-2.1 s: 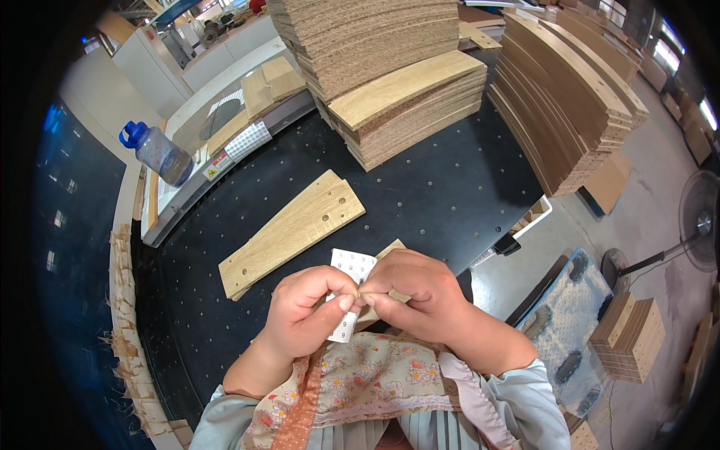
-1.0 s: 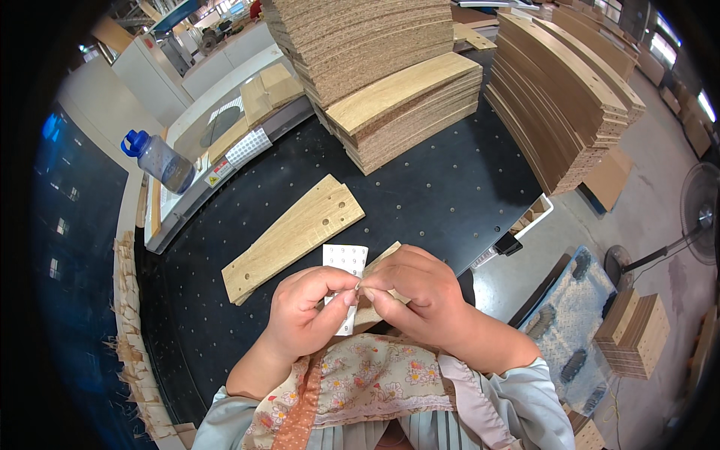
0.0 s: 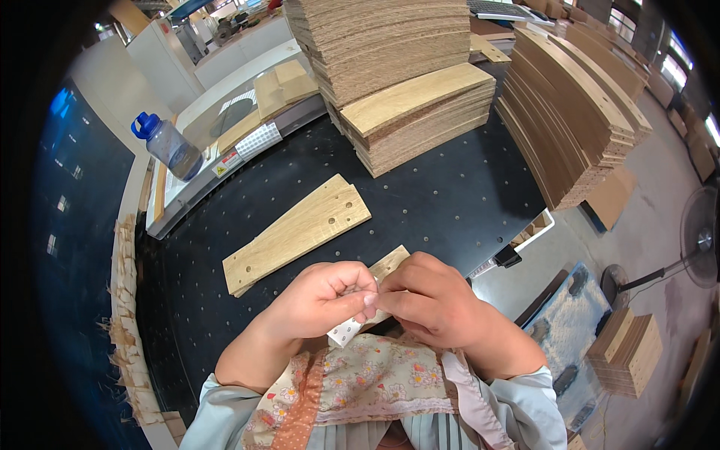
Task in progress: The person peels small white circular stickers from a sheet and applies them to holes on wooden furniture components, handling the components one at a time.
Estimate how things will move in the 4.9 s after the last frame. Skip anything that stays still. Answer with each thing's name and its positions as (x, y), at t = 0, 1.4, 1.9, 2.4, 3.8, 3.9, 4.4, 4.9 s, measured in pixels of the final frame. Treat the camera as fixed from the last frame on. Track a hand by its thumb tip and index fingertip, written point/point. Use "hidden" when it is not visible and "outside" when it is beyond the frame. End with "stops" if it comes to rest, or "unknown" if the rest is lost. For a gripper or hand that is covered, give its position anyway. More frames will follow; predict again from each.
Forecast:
white sheet of round numbered stickers: (349, 323) (606, 37) (629, 71) (634, 78) (644, 49) (644, 54) (445, 181) (334, 267)
left hand: (371, 296)/(370, 305) (597, 69)/(605, 71) (606, 92)/(620, 98) (610, 91)/(624, 98) (622, 66)/(638, 69) (620, 66)/(639, 68) (439, 255)/(450, 239) (271, 324)/(284, 314)
right hand: (393, 310)/(383, 303) (594, 212)/(594, 212) (602, 186)/(603, 187) (606, 161)/(607, 162) (563, 247)/(560, 247) (555, 251)/(553, 252) (529, 221)/(542, 168) (386, 295)/(375, 224)

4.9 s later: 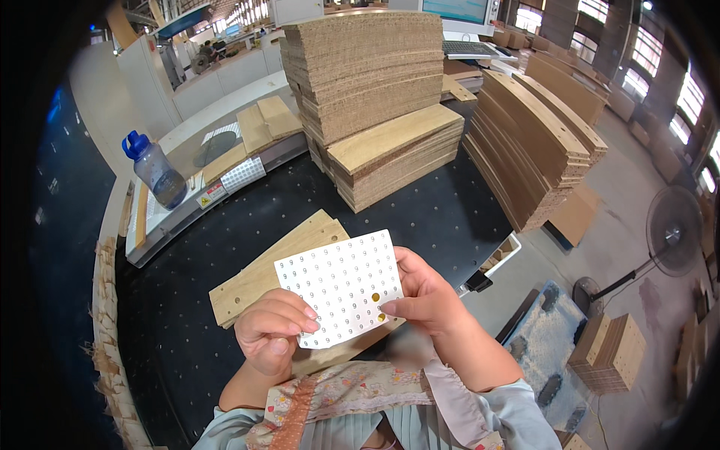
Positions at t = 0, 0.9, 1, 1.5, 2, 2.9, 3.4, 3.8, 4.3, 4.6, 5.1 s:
white sheet of round numbered stickers: (340, 288) (342, 295) (348, 293) (337, 325) (340, 340) (350, 336) (352, 336) (351, 335) (350, 333) (349, 321) (351, 323)
left hand: (288, 340)/(298, 332) (315, 341)/(318, 331) (328, 336)/(328, 330) (325, 333)/(309, 303) (271, 309)/(272, 307) (265, 319)/(265, 315) (262, 315)/(263, 314) (246, 316)/(250, 315) (257, 315)/(258, 306) (302, 295)/(310, 282) (343, 311)/(341, 283)
right hand: (385, 312)/(370, 251) (386, 314)/(380, 257) (388, 312)/(380, 259) (361, 334)/(339, 298) (372, 342)/(351, 302) (385, 340)/(367, 301) (387, 341)/(369, 301) (386, 339)/(369, 300) (385, 337)/(368, 298) (383, 329)/(371, 285) (380, 337)/(370, 289)

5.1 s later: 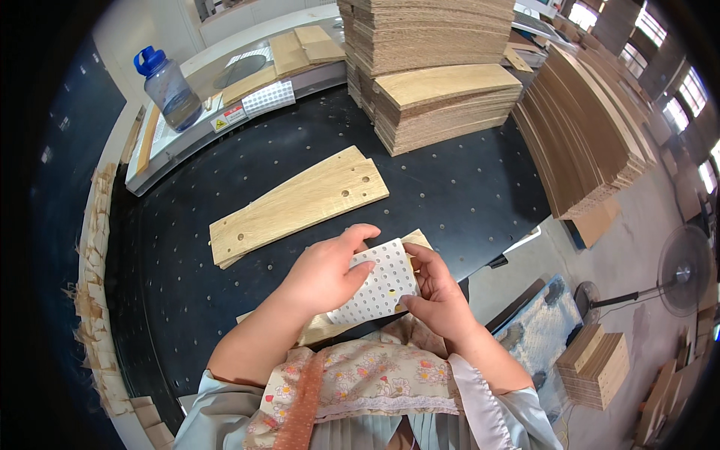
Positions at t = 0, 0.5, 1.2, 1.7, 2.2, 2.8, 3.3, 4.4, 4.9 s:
white sheet of round numbered stickers: (374, 282) (371, 302) (374, 309) (391, 299) (414, 262) (405, 268) (401, 265) stops
left hand: (367, 267)/(370, 234) (370, 280)/(378, 249) (383, 293)/(393, 257) (390, 281)/(392, 272) (392, 288)/(400, 279) (384, 293)/(394, 284) (380, 286)/(390, 278) unknown
right hand: (404, 303)/(402, 245) (402, 288)/(399, 276) (408, 288)/(404, 280) (417, 283)/(418, 278) (412, 294)/(414, 284) (411, 300)/(414, 287) (411, 297)/(412, 280) stops

